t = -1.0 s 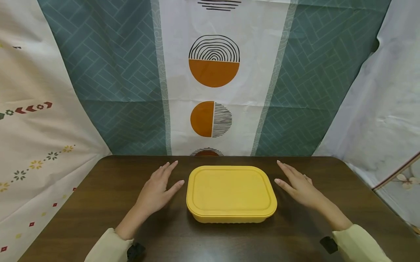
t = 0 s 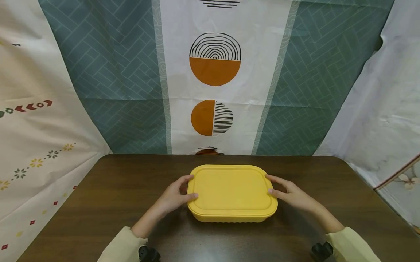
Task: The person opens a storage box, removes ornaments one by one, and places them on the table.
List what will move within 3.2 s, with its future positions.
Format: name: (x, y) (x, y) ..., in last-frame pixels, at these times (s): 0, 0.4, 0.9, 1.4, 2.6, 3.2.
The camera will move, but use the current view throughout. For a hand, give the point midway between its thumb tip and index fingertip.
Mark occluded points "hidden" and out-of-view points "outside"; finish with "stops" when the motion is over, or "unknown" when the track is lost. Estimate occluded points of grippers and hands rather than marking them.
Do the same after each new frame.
yellow plastic lid: (232, 189) (233, 189) (232, 189) (232, 187) (239, 183) (271, 183)
left hand: (194, 185) (194, 186) (194, 185) (194, 185) (199, 179) (233, 177)
right hand: (265, 184) (265, 185) (265, 186) (266, 184) (276, 176) (303, 178)

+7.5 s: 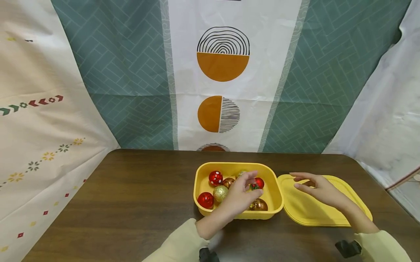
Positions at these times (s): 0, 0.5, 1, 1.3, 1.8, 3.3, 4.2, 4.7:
gold glitter ball ornament: (220, 194) (220, 194) (220, 194) (220, 194) (222, 193) (224, 236) (222, 235) (225, 238)
left hand: (260, 181) (229, 182) (221, 189) (221, 191) (221, 193) (221, 238) (219, 237) (216, 223)
right hand: (291, 181) (272, 184) (270, 185) stops

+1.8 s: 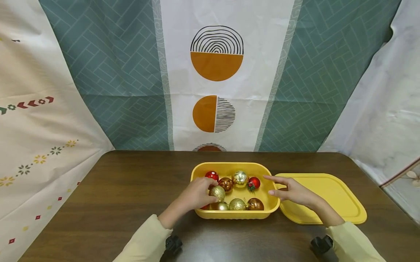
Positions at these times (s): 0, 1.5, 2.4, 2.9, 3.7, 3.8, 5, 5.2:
gold glitter ball ornament: (217, 194) (219, 237) (218, 235) (221, 239) stops
left hand: (216, 193) (217, 239) (214, 238) (211, 225) (224, 183) stops

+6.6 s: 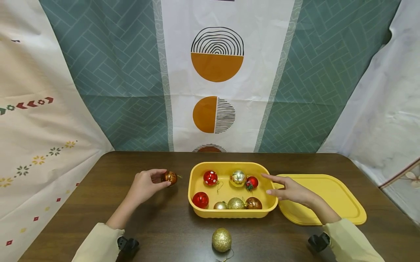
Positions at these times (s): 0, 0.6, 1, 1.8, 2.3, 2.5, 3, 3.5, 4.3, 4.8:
shiny copper ball ornament: (170, 178) (169, 185) (185, 183) (182, 189) (175, 185) (170, 186) stops
left hand: (166, 178) (166, 185) (164, 186) (177, 186) (174, 185) (168, 185) (167, 184) (188, 173) (213, 177) (211, 180)

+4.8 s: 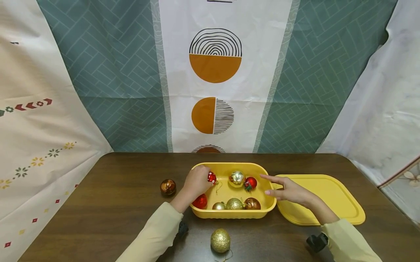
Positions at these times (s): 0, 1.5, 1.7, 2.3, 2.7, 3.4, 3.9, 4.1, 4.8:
red polka-dot ball ornament: (209, 178) (161, 179) (152, 183) (148, 192) (149, 192) (155, 201) stops
left hand: (210, 181) (159, 179) (150, 182) (144, 192) (146, 192) (146, 189) (166, 180) (180, 182) (203, 194)

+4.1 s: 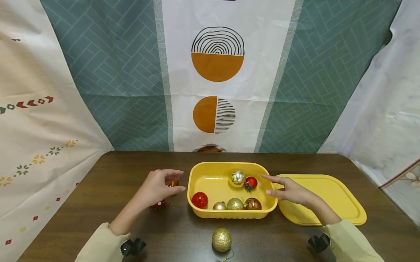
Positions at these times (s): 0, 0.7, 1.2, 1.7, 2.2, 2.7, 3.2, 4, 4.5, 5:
shiny red ball ornament: (199, 200) (199, 200) (200, 201) (203, 200) (197, 183) (167, 177) (146, 182) (147, 187) stops
left hand: (181, 182) (204, 194) (199, 201) (201, 202) (197, 183) (164, 176) (142, 181) (144, 187) stops

